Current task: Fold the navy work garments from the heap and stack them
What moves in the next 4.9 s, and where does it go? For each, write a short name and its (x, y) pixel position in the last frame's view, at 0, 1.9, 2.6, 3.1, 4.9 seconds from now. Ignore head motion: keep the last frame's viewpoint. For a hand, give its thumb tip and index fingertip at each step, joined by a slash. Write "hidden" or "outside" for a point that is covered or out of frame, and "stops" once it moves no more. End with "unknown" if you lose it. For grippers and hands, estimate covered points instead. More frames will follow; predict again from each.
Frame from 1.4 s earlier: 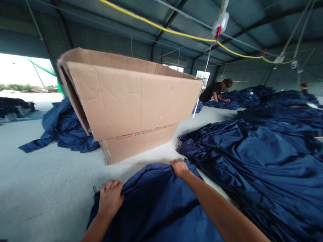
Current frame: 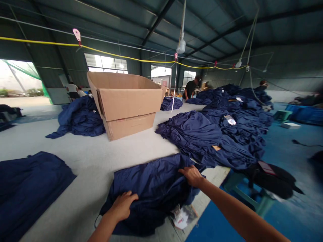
folded navy garment with hang tag: (150, 192) (150, 192) (150, 190) (149, 188) (74, 212)
right hand: (188, 179)/(179, 173) (166, 165)/(162, 166) (154, 166)/(149, 165) (148, 160)/(151, 167) (109, 158)/(102, 154)

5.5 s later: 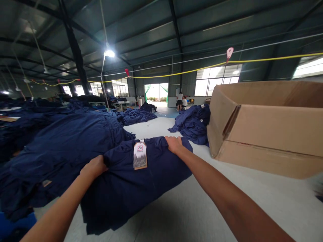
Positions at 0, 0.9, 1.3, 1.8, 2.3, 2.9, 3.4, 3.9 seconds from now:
folded navy garment with hang tag: (135, 176) (140, 174) (136, 172) (136, 172) (137, 174) (138, 172) (138, 172) (139, 167)
left hand: (106, 163)/(105, 159) (133, 166)/(131, 157) (131, 166)/(129, 159) (139, 152)/(132, 145) (140, 158)/(136, 151) (144, 167)/(142, 161) (141, 154)/(140, 153) unknown
right hand: (170, 144)/(165, 140) (157, 158)/(158, 150) unknown

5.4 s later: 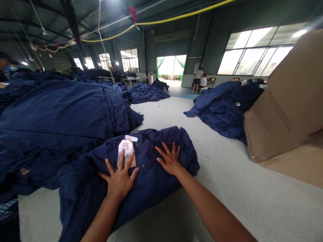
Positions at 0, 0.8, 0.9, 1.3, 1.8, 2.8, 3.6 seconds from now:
folded navy garment with hang tag: (132, 176) (126, 175) (124, 170) (116, 164) (254, 185) stops
left hand: (135, 167)/(132, 153) (138, 201)/(146, 175) (136, 197)/(142, 171) (132, 187)/(134, 165) outside/(211, 239) unknown
right hand: (158, 159)/(157, 148) (176, 181)/(161, 166) (172, 177)/(157, 163) (159, 171)/(148, 156) outside/(227, 212) unknown

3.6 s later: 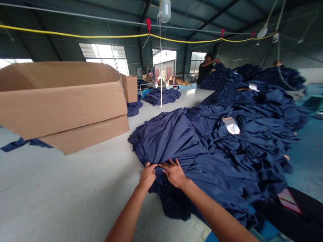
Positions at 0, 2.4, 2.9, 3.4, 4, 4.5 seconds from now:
navy long-sleeved work garment: (169, 151) (76, 210) (79, 201) (77, 210) (78, 205) (77, 210)
left hand: (153, 169)/(157, 164) (47, 200)/(45, 199) (25, 224)/(35, 205) (53, 226)/(50, 223) (71, 221)/(73, 207) outside/(72, 238)
right hand: (163, 170)/(158, 164) (109, 171)/(105, 166) (114, 174)/(113, 164) (103, 200)/(107, 186) (114, 190)/(113, 180) (117, 206)/(108, 203)

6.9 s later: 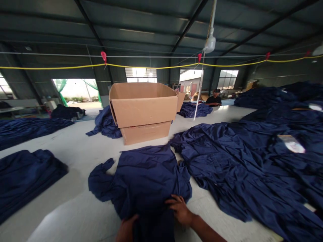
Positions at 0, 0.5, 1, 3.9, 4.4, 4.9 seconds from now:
left hand: (138, 227)/(141, 222) (134, 232)/(142, 214) unknown
right hand: (173, 213)/(166, 212) (169, 219)/(163, 213) (172, 205)/(172, 193) (165, 215)/(160, 211) (164, 216)/(159, 204) (165, 216)/(161, 189)

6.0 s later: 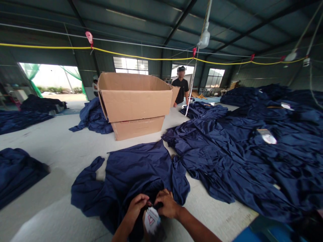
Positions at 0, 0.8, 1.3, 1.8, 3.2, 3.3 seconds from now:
navy long-sleeved work garment: (140, 185) (137, 184) (133, 183) (132, 182) (136, 183) (136, 184)
left hand: (148, 200)/(148, 200) (148, 207)/(150, 202) (144, 212)/(149, 209) (145, 208)/(149, 201) (129, 197)/(133, 197) (132, 199)/(135, 195)
right hand: (159, 212)/(153, 208) (157, 211)/(151, 209) (155, 213)/(151, 206) (159, 209)/(153, 204) (178, 192)/(172, 187) (177, 196)/(171, 188)

